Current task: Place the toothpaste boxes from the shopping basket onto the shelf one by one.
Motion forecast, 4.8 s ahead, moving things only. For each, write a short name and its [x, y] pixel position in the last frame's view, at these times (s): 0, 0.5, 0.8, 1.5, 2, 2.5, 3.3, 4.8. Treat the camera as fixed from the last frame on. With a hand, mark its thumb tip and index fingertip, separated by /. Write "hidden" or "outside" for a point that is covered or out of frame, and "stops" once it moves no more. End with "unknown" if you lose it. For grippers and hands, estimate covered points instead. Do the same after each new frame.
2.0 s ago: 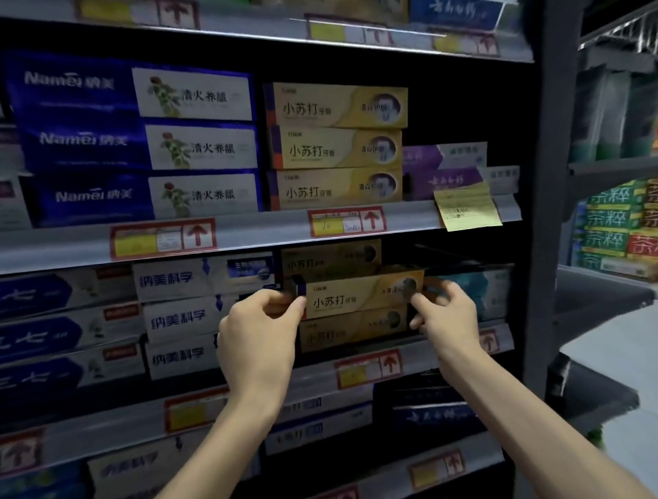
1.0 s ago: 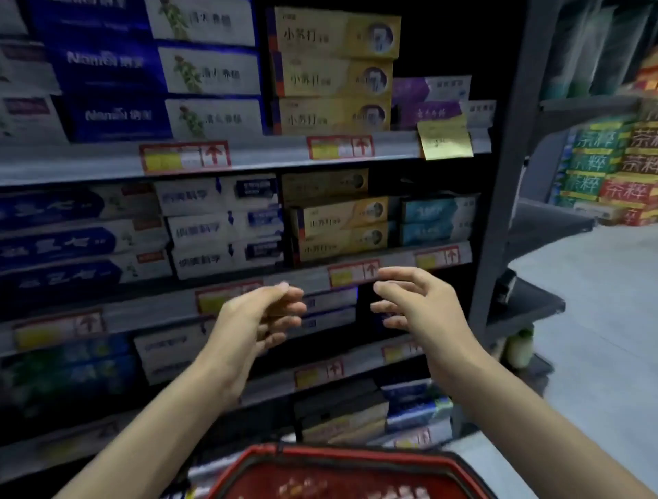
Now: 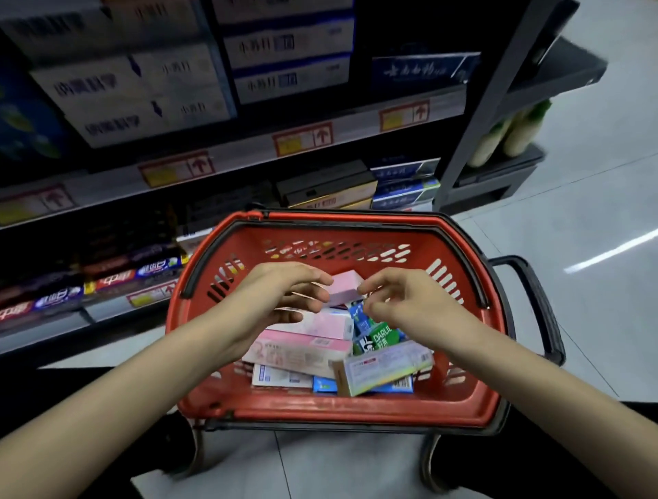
yellow toothpaste box: [385, 367] [378, 366] [360, 307] [338, 239] [337, 238] [360, 275] [342, 201] [354, 266]
left hand: [318, 274]/[330, 284] [321, 284]/[336, 292] [299, 264]/[316, 269] [265, 225]/[284, 247] [271, 249]/[286, 256] [336, 272]/[330, 223] [282, 224]/[297, 228] [289, 252]/[302, 269]
right hand: [368, 307]/[359, 294] [368, 383]/[335, 355] [348, 333]/[351, 292] [387, 292]/[403, 223] [394, 243]/[411, 193] [350, 261]/[359, 228] [410, 204]/[403, 211] [405, 243]/[396, 270]

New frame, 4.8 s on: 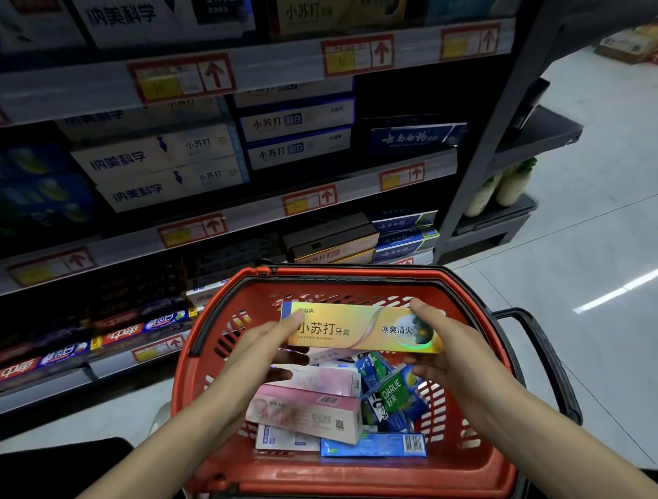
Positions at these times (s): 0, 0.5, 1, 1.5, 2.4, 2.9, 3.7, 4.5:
yellow toothpaste box: [362, 327] [387, 270] [428, 243] [483, 109] outside outside stops
left hand: [297, 311]/[310, 326] [291, 251]/[319, 259] [338, 231]/[347, 231] [357, 105]/[373, 90] outside outside [263, 30]/[289, 34] [283, 256]/[300, 250]
right hand: [410, 301]/[402, 326] [455, 245]/[437, 279] [491, 221]/[470, 235] [559, 125]/[570, 95] outside outside [426, 17]/outside [386, 276]/[394, 247]

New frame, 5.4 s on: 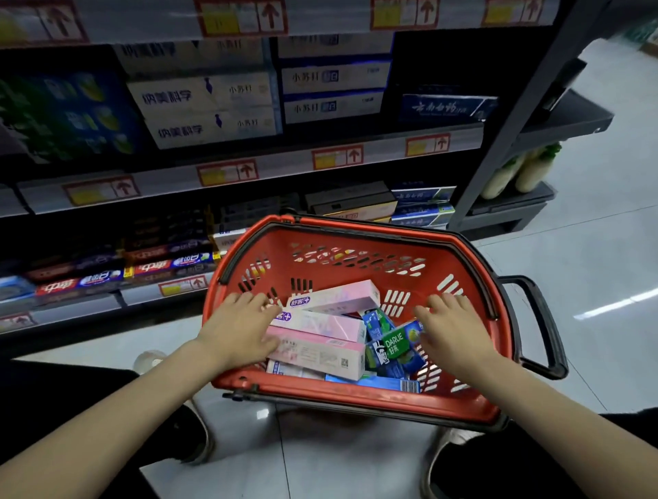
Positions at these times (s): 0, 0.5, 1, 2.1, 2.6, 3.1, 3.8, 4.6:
pink and white toothpaste box: [317, 325] [317, 325] [317, 325] [317, 325] [141, 412] [121, 398] [117, 311] [33, 272]
red shopping basket: [360, 321] [346, 331] [246, 353] [125, 394] stops
left hand: [282, 337]/[278, 311] [254, 364]/[239, 346] [152, 411]/[136, 394] outside outside outside outside outside
right hand: [429, 342]/[425, 322] [410, 331]/[416, 316] [313, 327]/[324, 308] [163, 369]/[168, 351] [117, 426]/[115, 400] [66, 412]/[81, 391] outside/[80, 298] [41, 255]/[46, 237]

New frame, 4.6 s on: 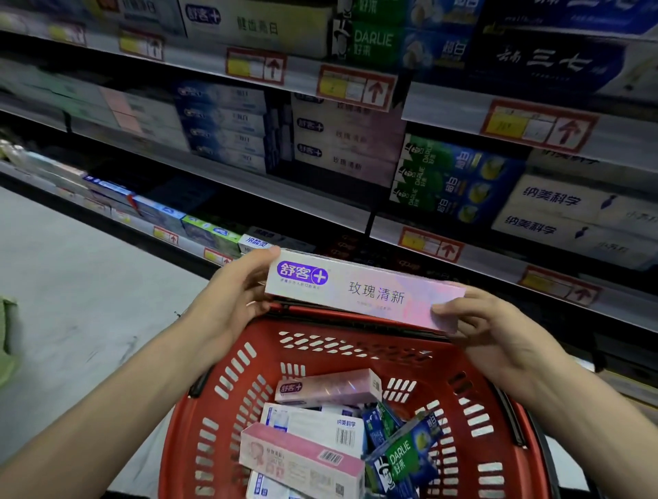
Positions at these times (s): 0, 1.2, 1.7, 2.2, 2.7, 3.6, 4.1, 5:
pink and white toothpaste box: [364, 291] [331, 246] [330, 176] [331, 160] [334, 168] stops
left hand: [278, 254]/[292, 265] [250, 235]/[257, 223] [263, 160]/[265, 149] [262, 166]/[275, 160] [274, 174]/[280, 157] [315, 303]/[328, 292] [341, 357]/[358, 361] [327, 370]/[335, 379]
right hand: [435, 317]/[432, 295] [386, 267]/[402, 248] [375, 189]/[389, 175] [361, 192]/[377, 190] [353, 196]/[364, 199] [417, 328]/[412, 296] [397, 399]/[391, 376] [324, 496]/[341, 456]

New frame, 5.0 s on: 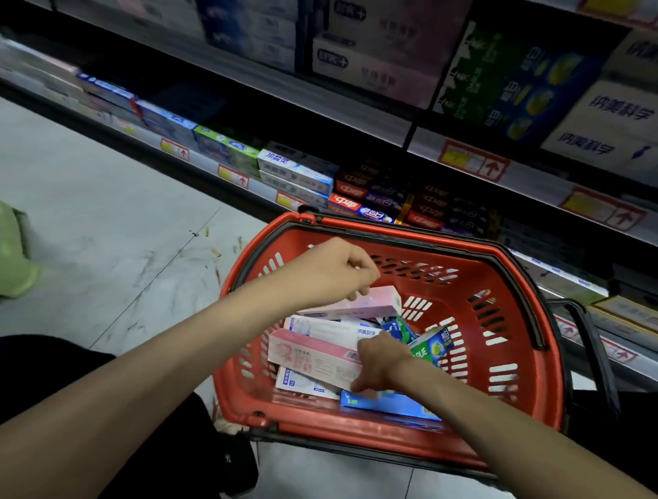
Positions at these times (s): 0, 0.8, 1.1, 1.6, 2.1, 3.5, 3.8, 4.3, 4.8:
pink and white toothpaste box: [323, 361] [442, 280] [475, 268] [498, 236] [442, 242] [456, 181] [457, 193] [442, 202] [453, 194]
left hand: [371, 271]/[378, 280] [361, 219]/[379, 225] [364, 238]/[380, 241] [375, 227]/[374, 260] [376, 226]/[365, 237] [349, 165]/[376, 128] [333, 154]/[358, 135] [329, 145]/[357, 132] [348, 163]/[366, 146]
right hand: [350, 385]/[363, 357] [460, 297]/[459, 256] [480, 279]/[486, 245] [520, 260]/[523, 212] [506, 287]/[497, 236] [538, 210]/[500, 222] [555, 217]/[565, 222] [535, 240]/[510, 219] [549, 200]/[509, 224]

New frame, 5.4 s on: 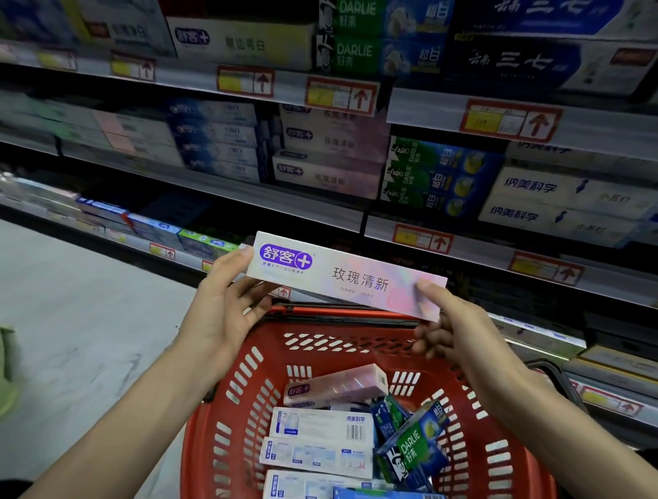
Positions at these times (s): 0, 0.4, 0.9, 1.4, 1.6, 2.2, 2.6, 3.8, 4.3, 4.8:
pink and white toothpaste box: [347, 277] [332, 280] [322, 239] [320, 173] [324, 160] [328, 150] stops
left hand: [253, 253]/[259, 251] [251, 276]/[254, 263] [251, 240]/[267, 225] [256, 162]/[261, 140] [265, 158]/[264, 134] [270, 169]/[275, 152] [271, 165]/[276, 152] [314, 399]/[313, 381] [333, 421]/[330, 401] [300, 390]/[294, 372]
right hand: [420, 280]/[411, 301] [397, 297]/[385, 287] [378, 250]/[373, 241] [363, 191]/[378, 183] [365, 176]/[382, 169] [349, 187]/[352, 186] [353, 210]/[374, 177] [435, 417]/[432, 391] [400, 411]/[380, 379] [376, 395]/[370, 361]

